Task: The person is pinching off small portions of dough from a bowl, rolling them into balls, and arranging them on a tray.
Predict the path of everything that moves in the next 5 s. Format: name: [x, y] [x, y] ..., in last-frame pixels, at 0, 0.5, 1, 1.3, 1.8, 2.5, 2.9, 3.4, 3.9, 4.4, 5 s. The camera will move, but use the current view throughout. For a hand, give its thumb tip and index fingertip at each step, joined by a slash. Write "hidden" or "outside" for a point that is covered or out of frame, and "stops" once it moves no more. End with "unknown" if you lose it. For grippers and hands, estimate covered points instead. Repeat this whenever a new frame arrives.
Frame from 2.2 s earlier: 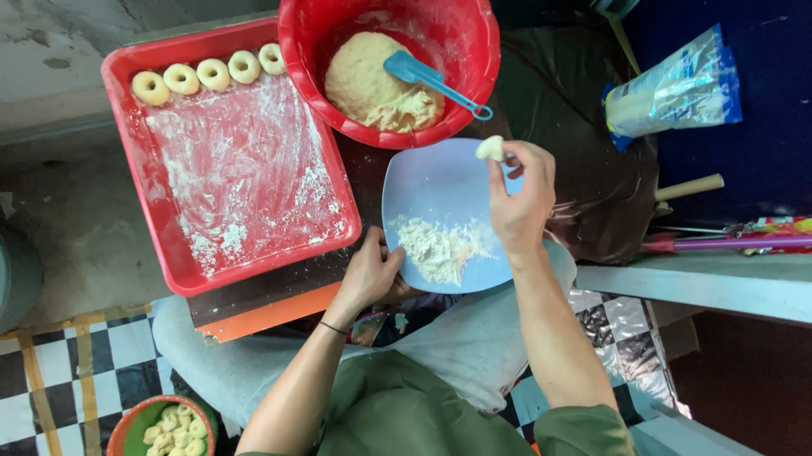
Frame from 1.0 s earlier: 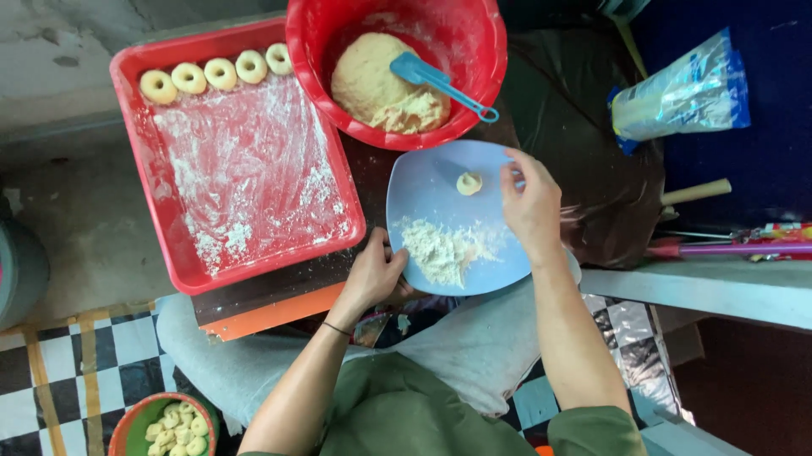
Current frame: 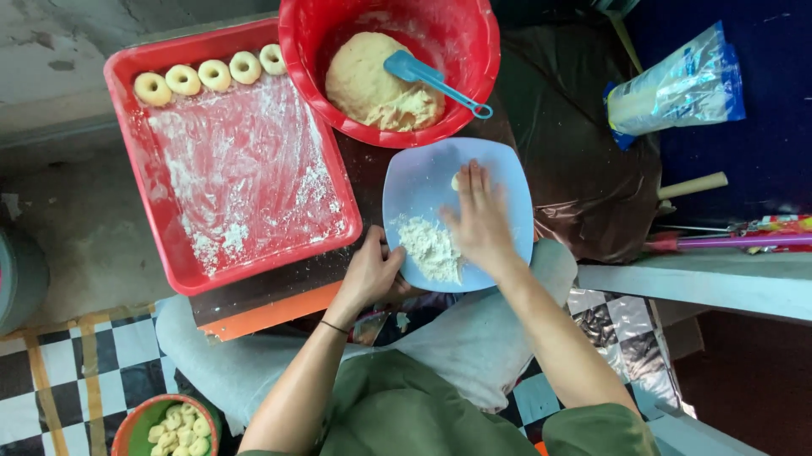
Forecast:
small piece of dough: [459, 182] [462, 181] [467, 179] [464, 176] [466, 182] [466, 181] [465, 182] [475, 186] [464, 193] [461, 178] [478, 157]
right hand: [448, 200]/[470, 160] [459, 186]/[471, 175] [468, 179]/[473, 167] [464, 187]/[467, 171] [462, 191]/[472, 152] [468, 203]/[470, 177] [465, 178]/[465, 173] [490, 226]/[472, 193] [464, 192]/[468, 179] [469, 182]/[464, 172] [475, 167]/[471, 145]

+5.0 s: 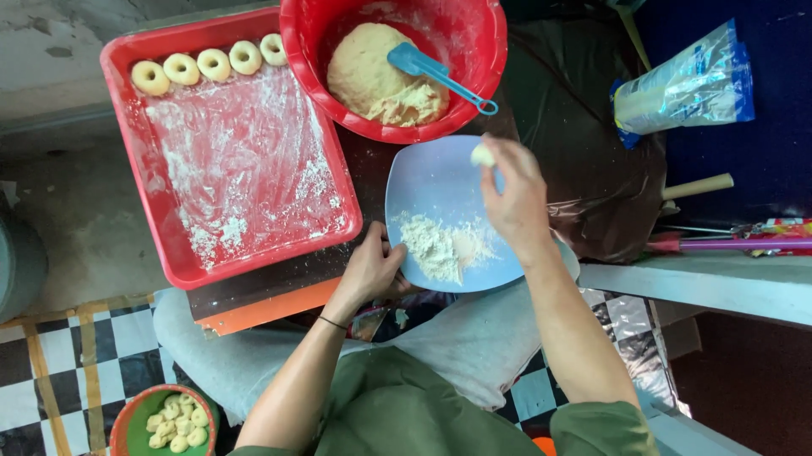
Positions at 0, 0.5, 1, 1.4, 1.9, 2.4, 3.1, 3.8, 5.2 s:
small piece of dough: [483, 156] [470, 179] [461, 180] [463, 182] [458, 181] [464, 177] [462, 178] [469, 203] [457, 204]
left hand: [407, 253]/[394, 245] [406, 252]/[394, 245] [406, 251]/[394, 246] [405, 251]/[393, 245] [404, 251]/[392, 244] [402, 249]/[390, 243] [400, 248]/[394, 239] [463, 213]/[461, 190] [465, 201]/[451, 201]
right hand: [480, 167]/[476, 144] [479, 167]/[475, 161] [469, 182]/[465, 179] [473, 169]/[463, 169] [474, 204]/[459, 196] [500, 193]/[479, 173] [462, 183]/[467, 167] [477, 205]/[489, 177] [464, 221]/[467, 203]

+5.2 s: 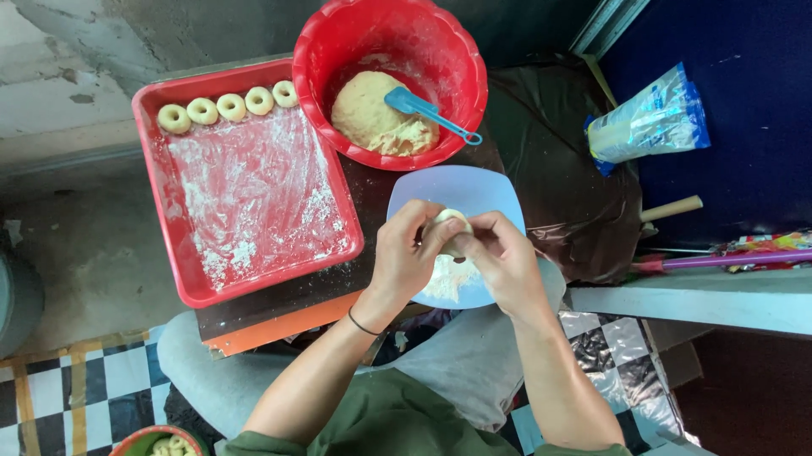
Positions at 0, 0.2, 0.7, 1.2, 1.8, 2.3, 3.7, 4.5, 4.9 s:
small piece of dough: [452, 222] [465, 224] [457, 222] [454, 229] [460, 236] [458, 233] [472, 236] [464, 224] [464, 216]
left hand: [459, 218]/[446, 218] [469, 234]/[450, 227] [456, 234]/[444, 228] [449, 231]/[447, 223] [450, 243]/[451, 229] [450, 240]/[450, 216] [465, 247]/[463, 213] [458, 236]/[451, 214] [453, 224]/[446, 211]
right hand: [459, 238]/[461, 222] [476, 222]/[474, 213] [469, 225]/[467, 218] [462, 236]/[461, 223] [468, 241]/[472, 226] [466, 245]/[467, 228] [485, 226]/[474, 228] [473, 231]/[482, 209] [472, 227]/[482, 215]

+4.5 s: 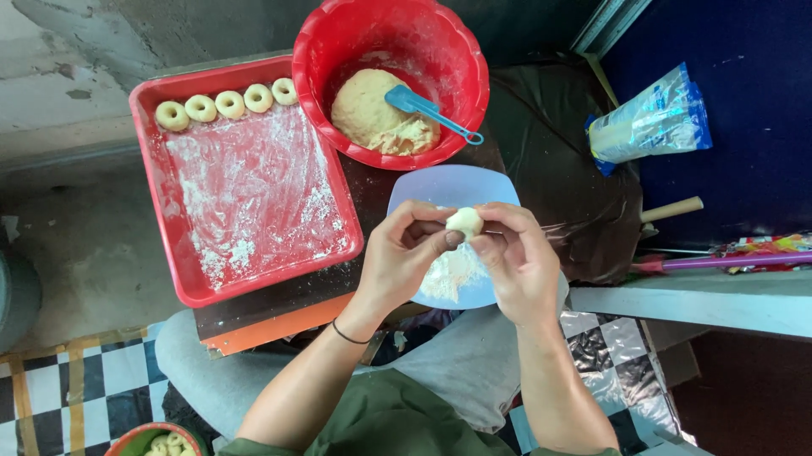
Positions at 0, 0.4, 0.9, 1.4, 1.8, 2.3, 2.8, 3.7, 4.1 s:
small piece of dough: [464, 224] [464, 216] [470, 213] [479, 199] [486, 195] [452, 222] [458, 228] [453, 227] [452, 231]
left hand: [458, 236]/[451, 213] [453, 224]/[446, 210] [459, 228]/[450, 220] [468, 226]/[480, 214] [479, 243]/[490, 222] [453, 226]/[454, 199] [451, 220]/[455, 207] [460, 242]/[459, 206] [457, 242]/[459, 209]
right hand: [474, 231]/[483, 208] [473, 227]/[483, 214] [480, 234]/[492, 221] [496, 225]/[493, 214] [500, 215]/[503, 204] [467, 226]/[473, 211] [458, 236]/[470, 208] [470, 233]/[472, 224] [473, 234]/[472, 224]

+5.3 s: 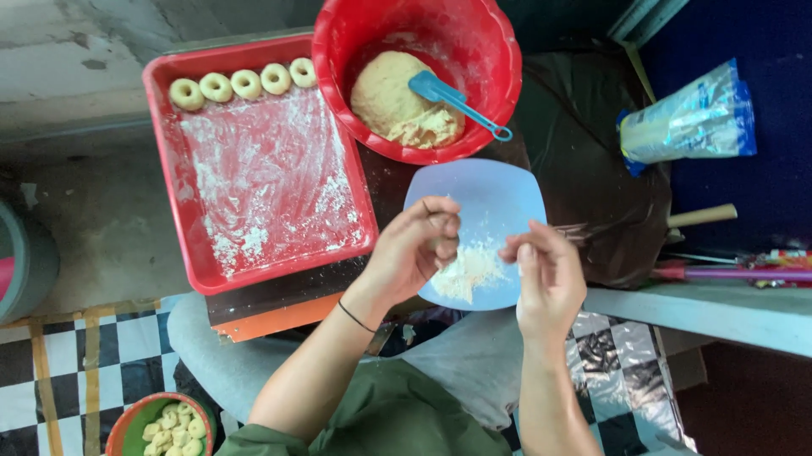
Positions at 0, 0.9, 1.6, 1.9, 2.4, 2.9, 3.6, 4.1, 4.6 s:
small piece of dough: hidden hidden hidden hidden hidden hidden [448, 237] [458, 230] [456, 263]
left hand: [438, 222]/[452, 206] [458, 249]/[488, 190] [425, 253]/[469, 211] [417, 237]/[469, 207] [436, 282]/[454, 205] [422, 248]/[458, 205] [456, 236]/[467, 213] [427, 208]/[461, 190] [442, 203]/[503, 210]
right hand: [525, 247]/[525, 228] [455, 242]/[470, 186] [405, 286]/[422, 193] [394, 327]/[404, 226] [394, 295]/[411, 223] [389, 294]/[396, 229] [511, 234]/[505, 230] [460, 236]/[465, 213] [495, 284]/[471, 248]

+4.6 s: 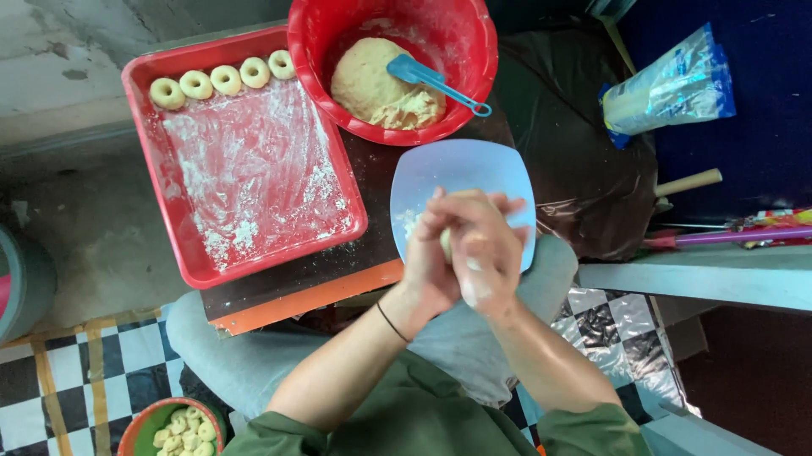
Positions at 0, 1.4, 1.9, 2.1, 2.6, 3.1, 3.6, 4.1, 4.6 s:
small piece of dough: [449, 242] [471, 235] [452, 233] [451, 237] [435, 225] [447, 211] [459, 193] [443, 203] [434, 206]
left hand: [433, 184]/[494, 188] [453, 229]/[470, 214] [457, 236]/[464, 218] [453, 238]/[460, 226] [429, 213]/[442, 202] [443, 203]/[456, 194] [437, 186]/[459, 181] [427, 192]/[443, 188] [419, 192]/[436, 189]
right hand: [488, 259]/[462, 224] [458, 247]/[477, 221] [458, 238]/[459, 219] [464, 240]/[459, 226] [486, 239]/[488, 225] [486, 225]/[490, 224] [472, 205]/[458, 192] [483, 222]/[450, 195] [468, 225]/[435, 201]

